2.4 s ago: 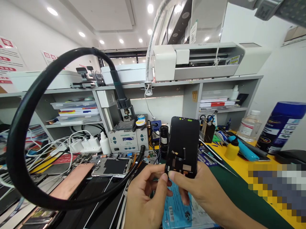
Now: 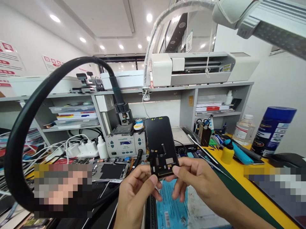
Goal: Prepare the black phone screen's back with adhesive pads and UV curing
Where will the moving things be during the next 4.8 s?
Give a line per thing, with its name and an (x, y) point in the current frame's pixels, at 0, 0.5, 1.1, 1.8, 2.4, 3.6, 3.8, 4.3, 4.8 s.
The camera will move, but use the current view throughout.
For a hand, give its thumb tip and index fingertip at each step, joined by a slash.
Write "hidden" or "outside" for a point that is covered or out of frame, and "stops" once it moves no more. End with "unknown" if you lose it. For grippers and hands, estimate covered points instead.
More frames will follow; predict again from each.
black phone screen: (162, 146) (162, 146) (167, 148) (163, 153) (161, 152) (163, 153) (164, 154) (162, 151) (156, 155)
left hand: (157, 173)/(160, 175) (159, 169)/(162, 178) (164, 172)/(164, 181) (169, 178)/(169, 187) (165, 175)/(168, 186) (169, 179)/(169, 186) (168, 175)/(168, 175) (166, 172)/(166, 171) (164, 176)/(163, 177)
right hand: (171, 165)/(177, 180) (169, 167)/(172, 180) (166, 175)/(172, 184) (169, 184)/(174, 194) (163, 185)/(164, 184) (174, 178)/(180, 187) (174, 178)/(176, 184) (171, 177)/(175, 188) (166, 182)/(169, 190)

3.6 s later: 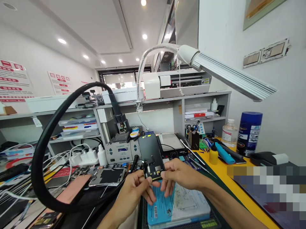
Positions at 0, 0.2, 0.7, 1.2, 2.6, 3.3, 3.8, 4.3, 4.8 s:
black phone screen: (152, 155) (152, 156) (151, 153) (146, 157) (145, 163) (146, 161) stops
left hand: (155, 175)/(156, 182) (155, 172)/(156, 173) (153, 170)/(154, 170) (151, 173)/(151, 175) (149, 170)/(152, 189) (151, 181)/(158, 177) (152, 183)/(158, 182) (152, 183)/(159, 184) (152, 183)/(159, 185)
right hand: (158, 174)/(165, 182) (159, 174)/(162, 180) (156, 173)/(160, 183) (152, 177)/(155, 184) (153, 185)/(152, 190) (148, 178)/(154, 184) (150, 181)/(149, 183) (152, 182)/(148, 181) (151, 184)/(146, 181)

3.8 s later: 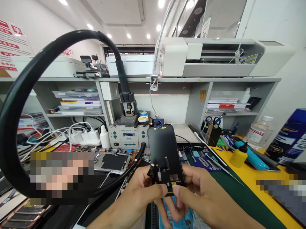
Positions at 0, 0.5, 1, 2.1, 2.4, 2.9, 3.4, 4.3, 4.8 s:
black phone screen: (165, 158) (165, 158) (165, 158) (162, 160) (156, 168) (155, 174) (154, 175) (115, 140) (111, 142)
left hand: (173, 190)/(183, 190) (173, 190)/(184, 192) (174, 190)/(184, 194) (140, 150)/(165, 153) (137, 148)/(166, 160) (136, 151)/(173, 169) (137, 151)/(173, 171) (99, 130)/(126, 130) (94, 129)/(121, 127)
right hand: (170, 186)/(167, 186) (171, 185)/(164, 182) (171, 189)/(162, 183) (172, 186)/(175, 197) (161, 199)/(165, 205) (154, 218)/(162, 225) unknown

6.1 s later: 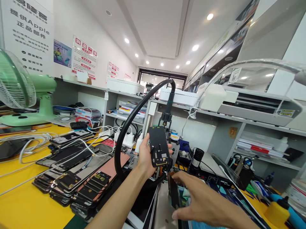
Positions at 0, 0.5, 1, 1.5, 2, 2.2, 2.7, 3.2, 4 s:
black phone screen: (159, 146) (173, 160) (183, 170) (185, 179) (186, 182) (183, 173) (182, 170) (180, 170) (176, 168)
metal backplate with black pad: (174, 196) (193, 177) (194, 173) (197, 194) (197, 192) (202, 166) (195, 165) (190, 166) (185, 165)
left hand: (151, 134)/(166, 138) (169, 144)/(178, 147) (178, 153)/(188, 157) (183, 156)/(197, 170) (186, 158)/(200, 173) (180, 152)/(195, 167) (181, 153)/(189, 157) (181, 153)/(185, 155) (175, 153)/(182, 154)
right hand: (178, 215)/(171, 181) (191, 185)/(196, 171) (194, 182)/(200, 167) (217, 199)/(195, 175) (210, 199)/(191, 178) (203, 174)/(200, 160) (193, 157)/(199, 166) (187, 159)/(196, 169) (183, 162)/(191, 168)

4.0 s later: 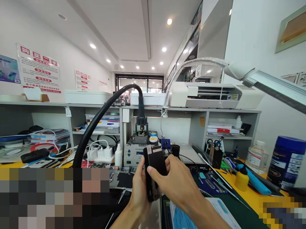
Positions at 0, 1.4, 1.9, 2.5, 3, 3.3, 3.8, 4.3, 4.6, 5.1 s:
metal backplate with black pad: (157, 169) (157, 167) (157, 167) (164, 164) (179, 158) (168, 166) (163, 178) (163, 179) (180, 162) (171, 175)
left hand: (148, 159)/(157, 157) (148, 159)/(158, 157) (149, 158)/(160, 157) (146, 157)/(160, 158) (146, 155)/(161, 157) (148, 156)/(162, 159) (150, 158)/(162, 163) (151, 158)/(163, 163) (151, 157)/(164, 161) (154, 159)/(163, 159)
right hand: (154, 167)/(164, 169) (151, 169)/(162, 167) (151, 169)/(162, 167) (158, 161)/(168, 165) (178, 144)/(171, 157) (173, 164)/(171, 165) (168, 179)/(169, 187) (168, 180)/(170, 188) (182, 161)/(188, 170) (176, 172)/(179, 180)

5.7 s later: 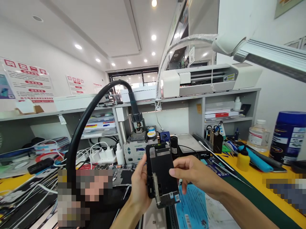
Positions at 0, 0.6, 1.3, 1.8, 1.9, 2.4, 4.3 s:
right hand: (169, 172)/(174, 180) (168, 174)/(170, 181) (167, 172)/(170, 176) (167, 171)/(171, 174) (167, 171)/(171, 175) (165, 171)/(171, 173) (165, 175)/(171, 178)

